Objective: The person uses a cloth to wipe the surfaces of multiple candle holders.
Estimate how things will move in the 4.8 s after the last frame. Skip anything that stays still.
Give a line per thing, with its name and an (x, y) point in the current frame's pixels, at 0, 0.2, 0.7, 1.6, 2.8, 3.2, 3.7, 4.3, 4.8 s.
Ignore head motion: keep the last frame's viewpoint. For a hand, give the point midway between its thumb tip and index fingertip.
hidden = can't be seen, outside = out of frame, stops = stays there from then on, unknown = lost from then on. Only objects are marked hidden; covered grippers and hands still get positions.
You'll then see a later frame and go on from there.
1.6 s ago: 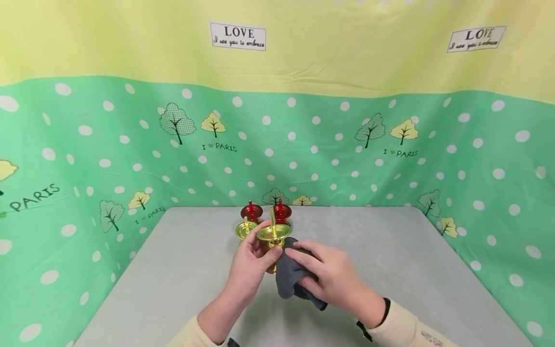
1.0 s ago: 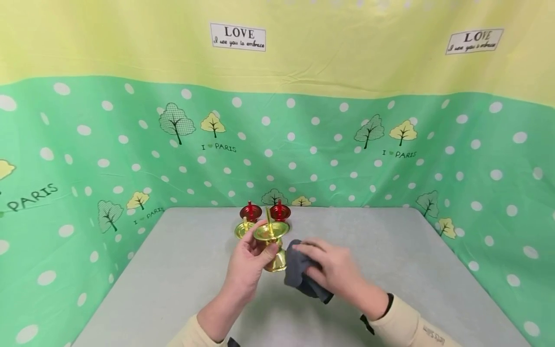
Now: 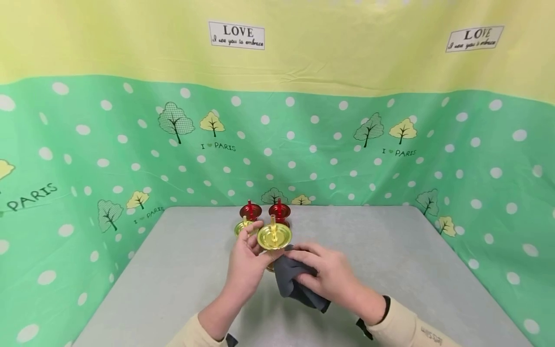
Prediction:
gold candle holder: (274, 242) (275, 252) (271, 245) (276, 246) (316, 234) (321, 225) (324, 223) (321, 221) (319, 222)
dark gray cloth: (297, 280) (311, 284) (297, 281) (318, 276) (352, 275) (357, 276) (357, 278) stops
left hand: (270, 237) (271, 240) (265, 238) (269, 239) (311, 231) (314, 223) (316, 222) (315, 223) (308, 222)
right hand: (287, 267) (296, 261) (288, 265) (307, 254) (343, 253) (345, 254) (345, 257) stops

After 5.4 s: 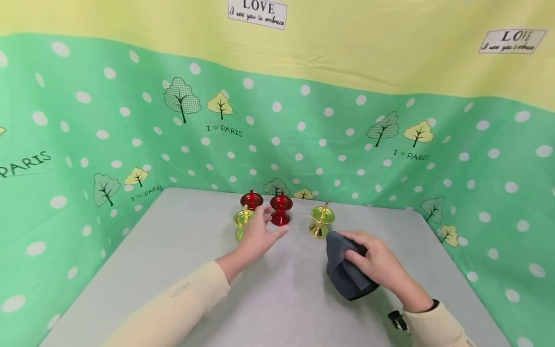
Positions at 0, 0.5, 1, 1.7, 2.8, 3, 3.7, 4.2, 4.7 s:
red candle holder: (281, 209) (281, 209) (283, 206) (287, 206) (290, 223) (294, 226) (262, 222) (283, 243) (278, 264)
dark gray cloth: (347, 268) (338, 257) (339, 261) (342, 261) (309, 222) (312, 223) (376, 223) (328, 258) (303, 274)
left hand: (277, 218) (276, 205) (281, 201) (284, 202) (300, 229) (304, 232) (274, 222) (285, 239) (282, 256)
right hand: (339, 243) (333, 234) (332, 237) (335, 237) (305, 227) (304, 229) (362, 211) (320, 248) (294, 266)

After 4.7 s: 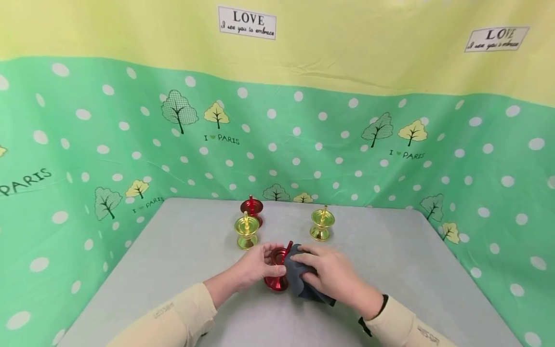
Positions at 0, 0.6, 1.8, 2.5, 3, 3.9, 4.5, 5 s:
red candle holder: (278, 268) (276, 268) (272, 261) stops
dark gray cloth: (304, 277) (301, 276) (295, 280) (299, 282) (297, 283) (293, 282) (296, 282) (299, 281)
left hand: (282, 260) (279, 259) (274, 249) (274, 249) (271, 249) (271, 260) stops
right hand: (293, 269) (289, 270) (284, 264) (286, 264) (284, 263) (282, 265) (286, 259) (287, 263)

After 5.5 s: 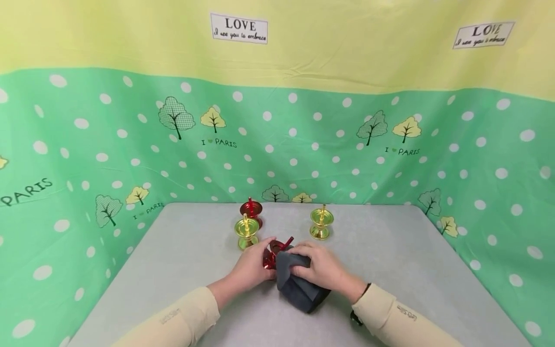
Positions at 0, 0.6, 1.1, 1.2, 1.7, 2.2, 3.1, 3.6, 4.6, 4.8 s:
dark gray cloth: (298, 282) (290, 289) (305, 281) (307, 281) (299, 277) (303, 273) (297, 269) (299, 268) (293, 248) (302, 246)
left hand: (274, 258) (271, 271) (278, 261) (278, 257) (276, 263) (275, 260) (283, 270) (279, 268) (284, 262) (279, 256)
right hand: (285, 264) (279, 277) (292, 265) (294, 260) (288, 254) (293, 251) (290, 256) (292, 254) (291, 244) (299, 240)

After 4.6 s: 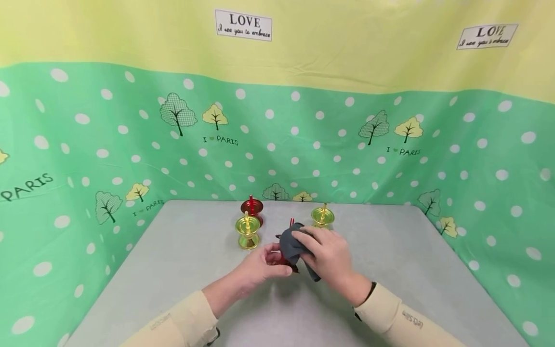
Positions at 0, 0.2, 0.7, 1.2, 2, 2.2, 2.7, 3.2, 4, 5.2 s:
dark gray cloth: (296, 247) (304, 245) (303, 245) (299, 243) (312, 264) (306, 275) (303, 279) (301, 278) (312, 273) (310, 279)
left hand: (285, 260) (281, 255) (283, 252) (286, 248) (280, 255) (280, 258) (282, 258) (279, 250) (277, 244) (277, 261)
right hand: (293, 243) (301, 239) (300, 241) (298, 241) (302, 246) (297, 253) (293, 259) (291, 259) (303, 255) (298, 259)

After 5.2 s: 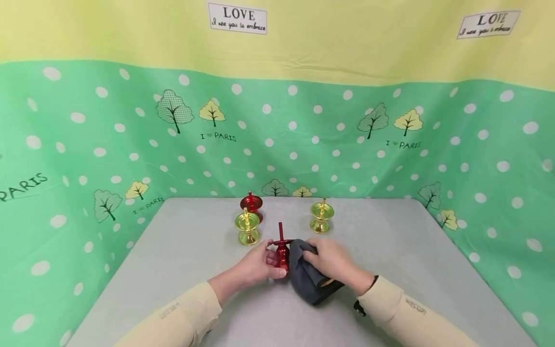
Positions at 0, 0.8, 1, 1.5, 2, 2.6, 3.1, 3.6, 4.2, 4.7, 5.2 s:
dark gray cloth: (310, 275) (309, 272) (295, 272) (309, 273) (301, 272) (300, 277) (295, 274) (304, 277) (302, 278) (298, 280) (304, 279)
right hand: (298, 255) (296, 249) (285, 257) (291, 253) (285, 253) (283, 258) (280, 255) (288, 257) (287, 258) (284, 258) (289, 259)

